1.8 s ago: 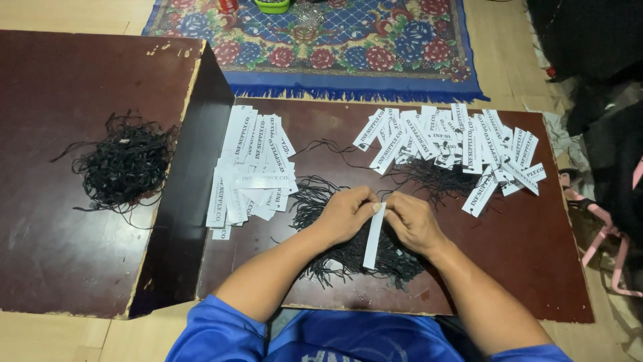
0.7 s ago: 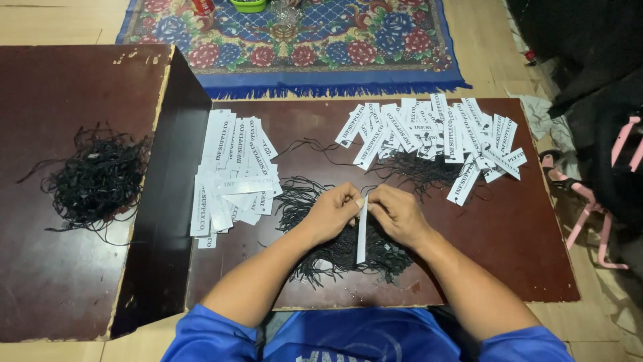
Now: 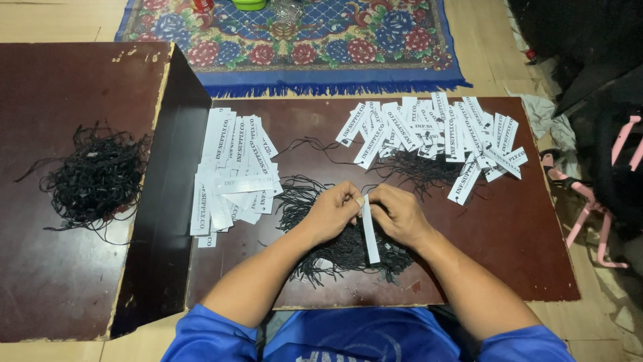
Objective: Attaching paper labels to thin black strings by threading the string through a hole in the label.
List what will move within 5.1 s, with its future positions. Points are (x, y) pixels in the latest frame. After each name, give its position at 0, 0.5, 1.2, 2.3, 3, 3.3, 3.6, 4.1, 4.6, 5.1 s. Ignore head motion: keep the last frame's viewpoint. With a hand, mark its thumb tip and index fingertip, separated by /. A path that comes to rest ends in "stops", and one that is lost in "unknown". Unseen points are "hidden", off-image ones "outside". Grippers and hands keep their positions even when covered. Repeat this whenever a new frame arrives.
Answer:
white printed paper label: (369, 229) (364, 230) (365, 230) (363, 231) (364, 208) (363, 193) (365, 190) (367, 186) (368, 195) (365, 203)
thin black string: (368, 187) (368, 187) (369, 187) (369, 187) (363, 192) (341, 182) (331, 175) (324, 170) (360, 204) (392, 193)
left hand: (360, 203)/(362, 204) (359, 202)/(362, 205) (360, 200)/(362, 203) (360, 201)/(362, 204) (356, 194)/(357, 198) (334, 176)/(337, 180) (309, 161)/(312, 163) (279, 150)/(281, 152) (369, 215)/(373, 185) (373, 222)/(379, 188)

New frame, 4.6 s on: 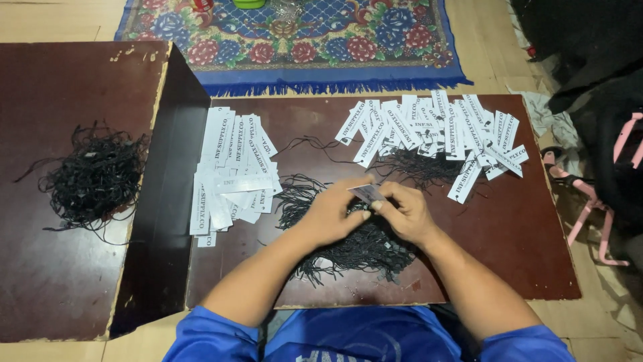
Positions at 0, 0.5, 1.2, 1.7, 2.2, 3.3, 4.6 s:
white printed paper label: (368, 194) (364, 202) (469, 126) (489, 122) (478, 148) (448, 131) (448, 131)
thin black string: (360, 203) (391, 192) (435, 176) hidden hidden hidden hidden
left hand: (369, 214)/(373, 184) (373, 221)/(379, 187) (357, 199)/(361, 202) (364, 207)/(366, 205) (357, 196)/(362, 195) (343, 184)/(347, 179) (350, 190)/(351, 188)
right hand: (374, 200)/(376, 207) (366, 204)/(371, 209) (459, 151)/(454, 157) (491, 149)/(496, 138) (494, 152)/(493, 150) (383, 200)/(385, 200) (427, 160)/(427, 161)

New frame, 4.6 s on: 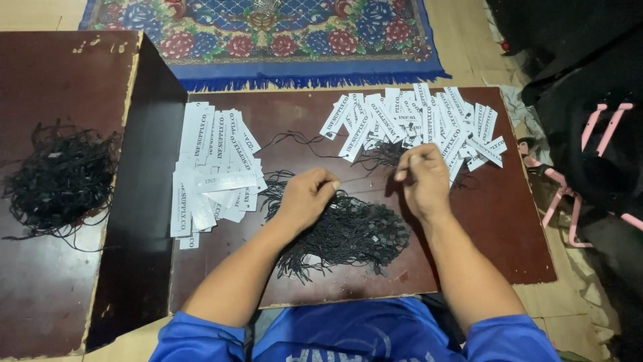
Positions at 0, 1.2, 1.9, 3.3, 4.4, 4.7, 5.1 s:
thin black string: (368, 179) (352, 191) (353, 202) (351, 199) (356, 191) stops
left hand: (336, 186)/(337, 183) (339, 188)/(339, 186) (352, 203)/(351, 198) (349, 197)/(347, 203) (258, 156)/(244, 151) (248, 153)/(227, 146) (222, 150)/(201, 143)
right hand: (412, 153)/(412, 154) (368, 182)/(364, 177) (356, 200)/(354, 205) (354, 200)/(351, 201) (358, 191)/(358, 195) stops

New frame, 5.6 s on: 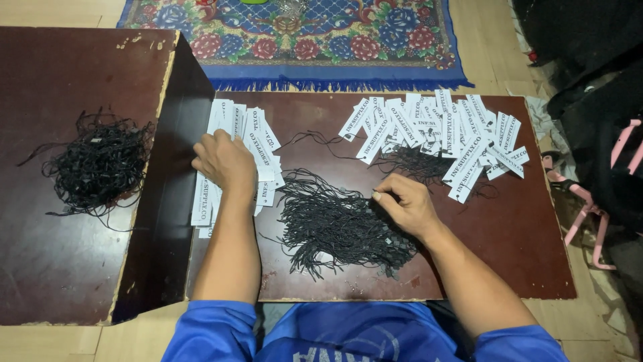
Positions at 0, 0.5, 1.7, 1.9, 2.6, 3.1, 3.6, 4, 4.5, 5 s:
white printed paper label: hidden (233, 121) (360, 181) (358, 181) (346, 181) (361, 206) stops
left hand: (234, 142)/(231, 144) (238, 138)/(231, 135) (349, 189)/(354, 165) (355, 194)/(358, 164) (343, 168)/(343, 158) (367, 195)/(376, 180) stops
right hand: (374, 193)/(374, 195) (376, 192)/(376, 195) (383, 182)/(382, 189) (382, 186)/(382, 190) (373, 191)/(372, 195) (372, 195)/(369, 199) (371, 192)/(371, 197) stops

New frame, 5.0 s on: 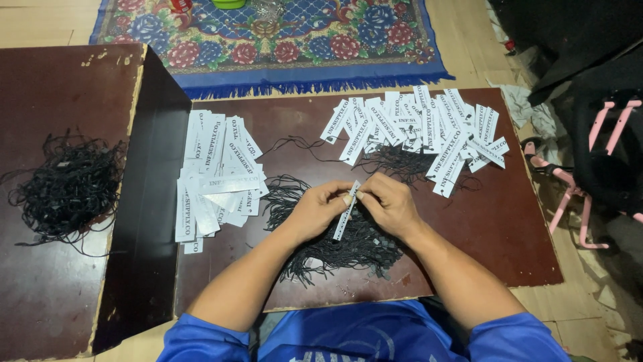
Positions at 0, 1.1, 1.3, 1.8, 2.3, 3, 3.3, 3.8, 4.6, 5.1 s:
white printed paper label: (347, 210) (346, 212) (346, 212) (346, 211) (346, 212) (348, 215) (342, 224) (343, 227) (340, 224) (337, 212)
left hand: (349, 197)/(355, 183) (350, 201)/(356, 185) (351, 200)/(356, 186) (351, 201)/(356, 187) (352, 201)/(357, 187) (351, 198)/(358, 186) (349, 198)/(352, 198) (347, 198)/(348, 202) (344, 199)/(344, 205) (341, 192)/(344, 198)
right hand: (359, 191)/(358, 195) (359, 193)/(357, 197) (359, 194)/(357, 197) (359, 194)/(357, 198) (360, 193)/(358, 196) (360, 193)/(358, 197) (354, 201)/(354, 206) (355, 202)/(355, 206) (352, 203)/(351, 195) (358, 201)/(363, 202)

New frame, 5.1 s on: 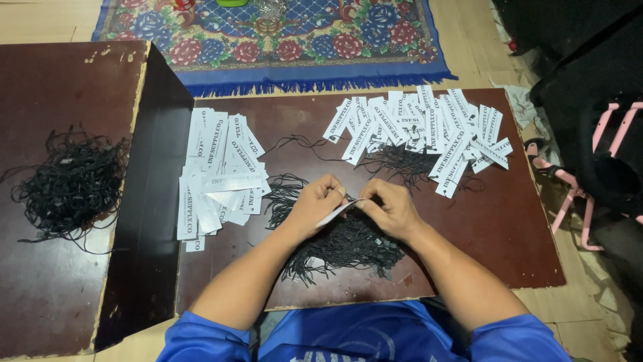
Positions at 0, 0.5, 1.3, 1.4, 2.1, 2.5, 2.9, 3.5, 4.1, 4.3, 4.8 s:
white printed paper label: (339, 211) (356, 169) (379, 150) (384, 147) (411, 135) (452, 120) (400, 135) (417, 131) (429, 131) stops
thin black string: (351, 197) (361, 198) (376, 197) (377, 198) (408, 185) hidden hidden hidden hidden hidden hidden
left hand: (343, 192)/(346, 198) (348, 200)/(346, 205) (357, 217)/(352, 223) (355, 227)/(352, 233) (358, 233)/(354, 233) (354, 213)/(351, 214) (351, 207)/(347, 208) (350, 206)/(347, 206) (349, 206)/(347, 206) (347, 202)/(346, 203) (344, 202)/(342, 201)
right hand: (360, 201)/(365, 202) (373, 181)/(378, 186) (390, 166)/(392, 172) (395, 163)/(397, 168) (425, 152)/(427, 155) (467, 141)/(468, 140) (428, 153)/(431, 150) (441, 148)/(439, 145) (450, 147)/(451, 145) (418, 156)/(416, 157) (361, 201)/(363, 201)

